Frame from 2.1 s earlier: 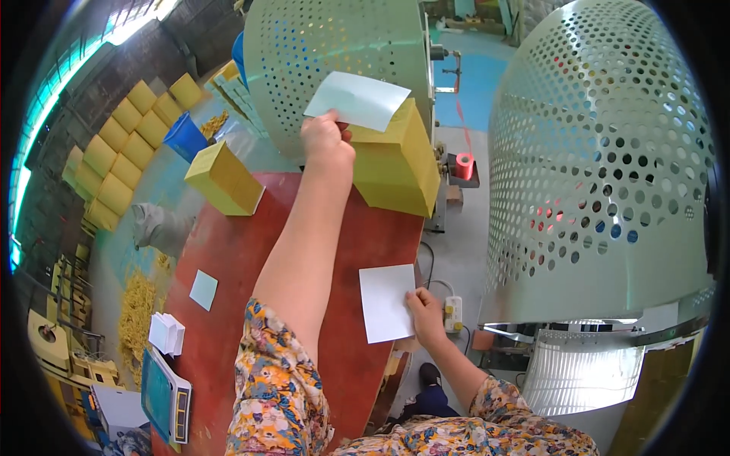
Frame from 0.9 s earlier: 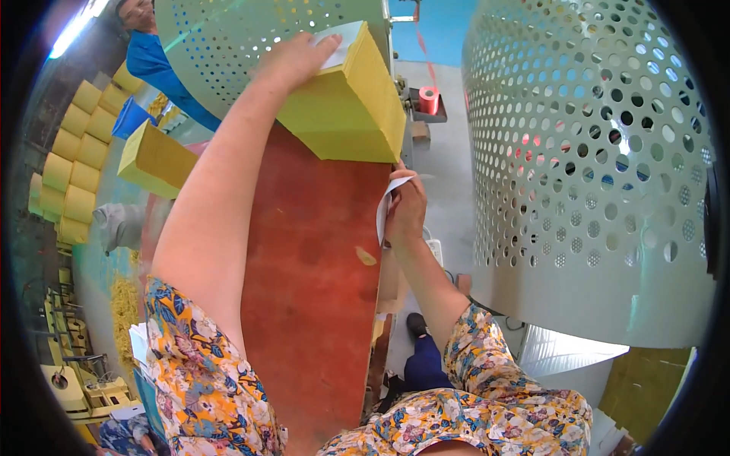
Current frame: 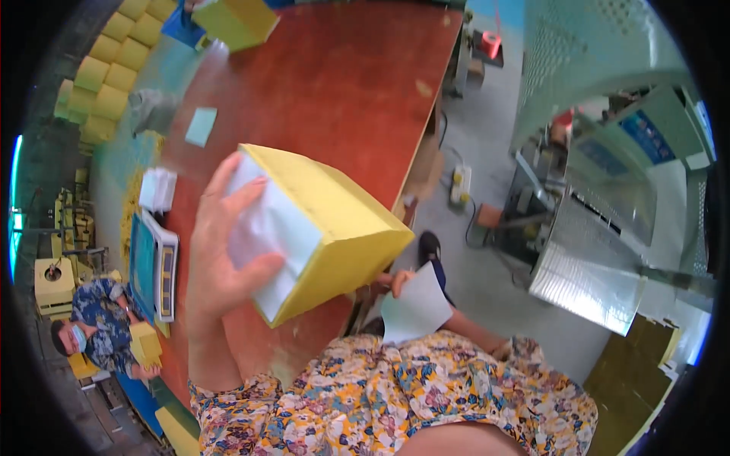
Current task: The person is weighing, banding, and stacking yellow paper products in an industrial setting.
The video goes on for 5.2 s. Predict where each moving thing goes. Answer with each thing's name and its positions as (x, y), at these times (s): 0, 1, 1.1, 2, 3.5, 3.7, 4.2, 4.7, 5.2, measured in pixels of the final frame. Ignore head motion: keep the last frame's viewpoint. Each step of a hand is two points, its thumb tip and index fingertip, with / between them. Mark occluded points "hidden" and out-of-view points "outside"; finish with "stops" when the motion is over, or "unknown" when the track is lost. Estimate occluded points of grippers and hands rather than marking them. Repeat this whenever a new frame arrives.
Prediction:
yellow paper stack: (325, 234) (273, 292) (279, 297) (306, 288) (411, 284) (430, 273) (573, 235) (575, 236) (580, 236)
white paper sheet: (271, 234) (233, 332) (243, 342) hidden hidden hidden hidden hidden hidden
white paper sheet: (415, 306) (413, 259) (411, 254) (343, 216) hidden hidden hidden hidden hidden
left hand: (282, 258)/(260, 186) (237, 316)/(201, 289) (256, 336)/(222, 314) (261, 350)/(260, 331) (325, 293)/(341, 281) (356, 251)/(377, 253) (526, 197)/(521, 206) (536, 202)/(521, 205) (549, 218)/(532, 212)
right hand: (402, 288)/(398, 295) (391, 244)/(394, 253) (392, 240)/(393, 251) (362, 226)/(340, 216) (483, 260)/(474, 245) (497, 271)/(490, 258) (606, 245)/(596, 237) (609, 241)/(600, 234) (611, 243)/(598, 239)

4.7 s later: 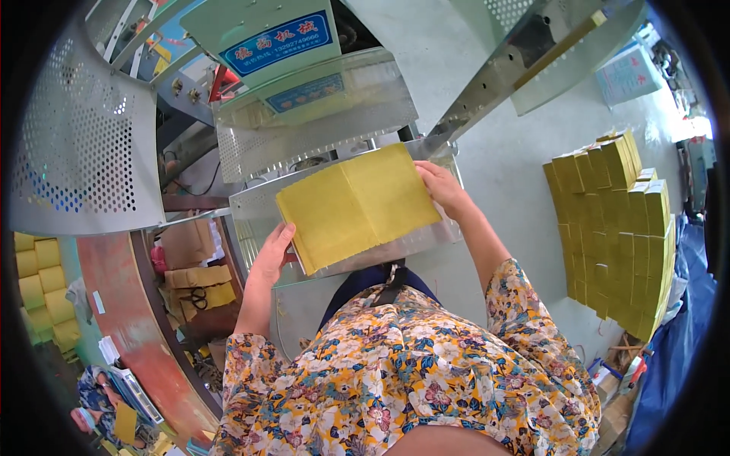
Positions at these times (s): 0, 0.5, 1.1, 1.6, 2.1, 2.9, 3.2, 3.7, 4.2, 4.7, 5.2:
yellow paper stack: (357, 207) (358, 206) (366, 180) (380, 164) (363, 163) (393, 150) (369, 159) (380, 158) (370, 151) (356, 204) (355, 210)
left hand: (288, 222)/(301, 220) (306, 225)/(309, 219) (342, 232)/(330, 216) (355, 210)/(336, 185) (356, 207)/(317, 171) (358, 208)/(333, 183) (357, 208)/(332, 179) (331, 207)/(308, 168) (330, 196)/(309, 161) (296, 216)/(297, 210) (279, 225)/(292, 215)
right hand: (416, 168)/(407, 167) (415, 171)/(403, 177) (431, 166)/(429, 159) (466, 175)/(466, 170) (363, 159)/(362, 107) (304, 187)/(297, 138) (383, 140)/(386, 97) (454, 183)/(460, 158) (424, 180)/(423, 165) (415, 184)/(419, 189) (422, 183)/(413, 177)

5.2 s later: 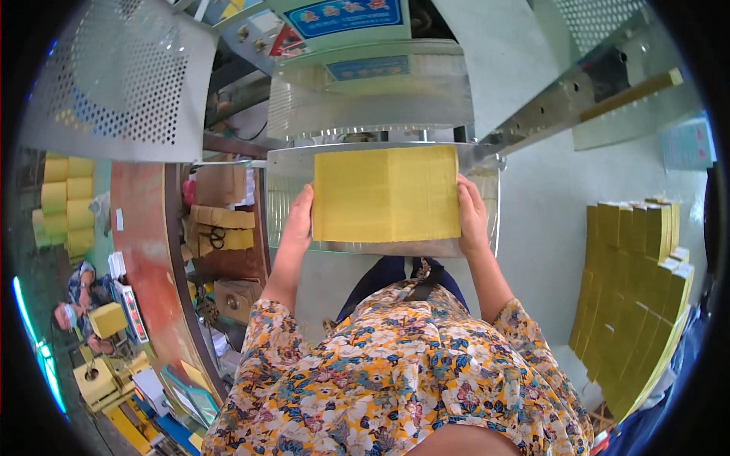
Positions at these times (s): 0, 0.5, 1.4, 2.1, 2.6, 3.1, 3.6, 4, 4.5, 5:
yellow paper stack: (386, 194) (391, 183) (398, 135) (387, 129) (384, 137) (375, 191) (383, 193) (381, 190) (380, 189) (384, 194)
left hand: (308, 189)/(324, 182) (323, 176)/(345, 165) (345, 139)/(348, 123) (335, 134)/(348, 126) (338, 144)/(349, 136) (308, 198)/(320, 194) (327, 202)/(327, 193) (328, 200)/(326, 188) (324, 201)/(322, 186) (327, 176)/(346, 170)
right hand: (458, 187)/(451, 179) (461, 180)/(453, 162) (466, 136)/(456, 118) (429, 131)/(434, 114) (425, 135)/(432, 119) (430, 197)/(431, 177) (450, 184)/(445, 176) (450, 184)/(444, 177) (447, 182)/(441, 175) (452, 188)/(442, 182)

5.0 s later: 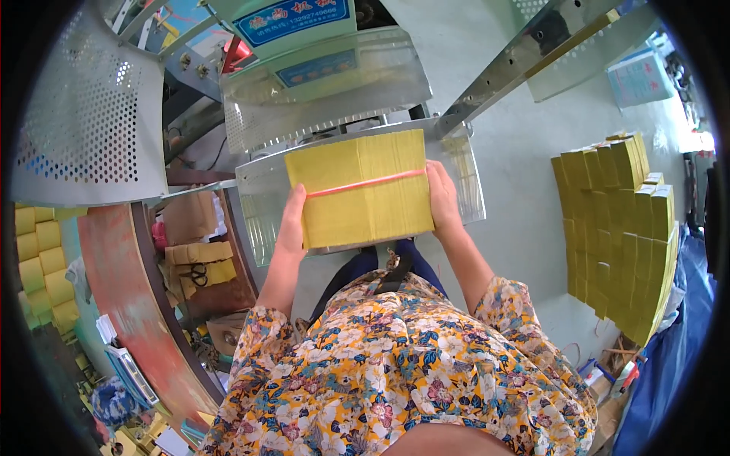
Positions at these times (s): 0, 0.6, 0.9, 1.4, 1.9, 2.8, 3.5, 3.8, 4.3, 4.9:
yellow paper stack: (362, 188) (345, 206) (369, 210) (543, 241) (589, 177) (631, 114) (633, 123) (644, 150) (644, 154) (648, 159)
white paper sheet: hidden (402, 182) (426, 189) hidden hidden hidden hidden hidden hidden hidden
left hand: (300, 183)/(316, 174) (284, 198)/(306, 191) (312, 187)/(325, 184) (527, 198)/(526, 199) (580, 138)/(576, 143) (627, 85)/(623, 91) (634, 103)/(628, 111) (644, 130)/(634, 135) (644, 137)/(634, 140) (644, 143)/(636, 143)
right hand: (429, 165)/(417, 163) (401, 204)/(400, 194) (431, 200)/(423, 193) (568, 249)/(558, 240) (602, 195)/(594, 188) (638, 142)/(633, 136) (639, 152)/(634, 149) (653, 177)/(649, 177) (649, 173)/(647, 179) (651, 172)/(654, 182)

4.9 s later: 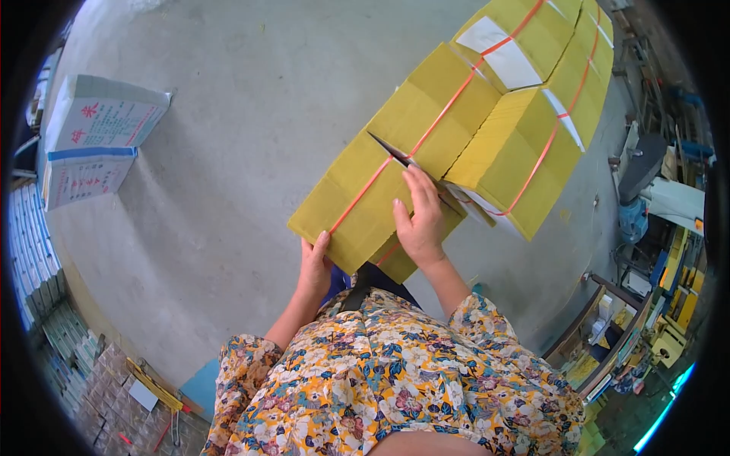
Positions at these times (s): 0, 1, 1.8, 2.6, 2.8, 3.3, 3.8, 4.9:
yellow paper stack: (355, 203) (368, 193) hidden hidden hidden hidden hidden hidden
left hand: (325, 233)/(319, 218) (357, 227)/(363, 196) (524, 292)/(530, 283) (589, 269)/(588, 263) (595, 240)/(593, 233) (595, 261)/(594, 253) (581, 268)/(578, 264) (651, 296)/(654, 291)
right hand: (399, 203)/(410, 174) (386, 297)/(387, 288) (517, 327)/(509, 324) (487, 338)/(478, 340) (483, 347)/(473, 347) (472, 347)/(470, 344) (544, 294)/(546, 291) (633, 309)/(636, 306)

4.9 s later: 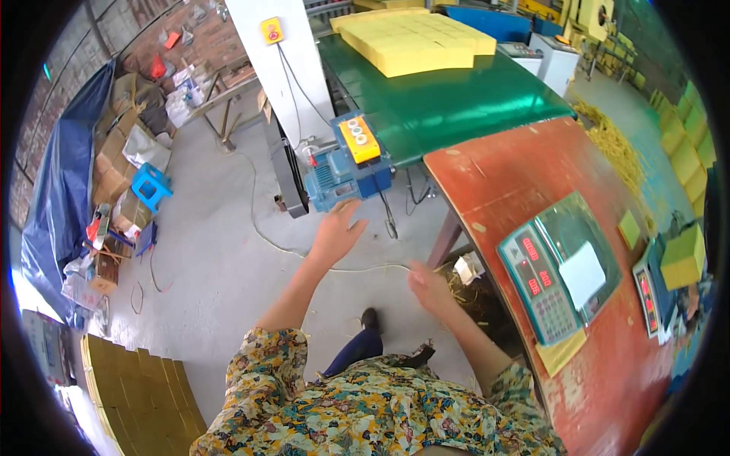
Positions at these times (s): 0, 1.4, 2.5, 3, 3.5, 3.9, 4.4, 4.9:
left hand: (364, 223)/(357, 204) (362, 159)/(362, 146) (365, 158)/(371, 143) (366, 157)/(371, 148) (364, 155)/(368, 142) (358, 157)/(363, 142) stops
right hand: (411, 280)/(412, 261) (368, 161)/(371, 150) (371, 161)/(379, 147) (367, 161)/(378, 146) (367, 161)/(376, 143) (361, 158)/(371, 140) (357, 159)/(367, 140) (353, 158)/(365, 138)

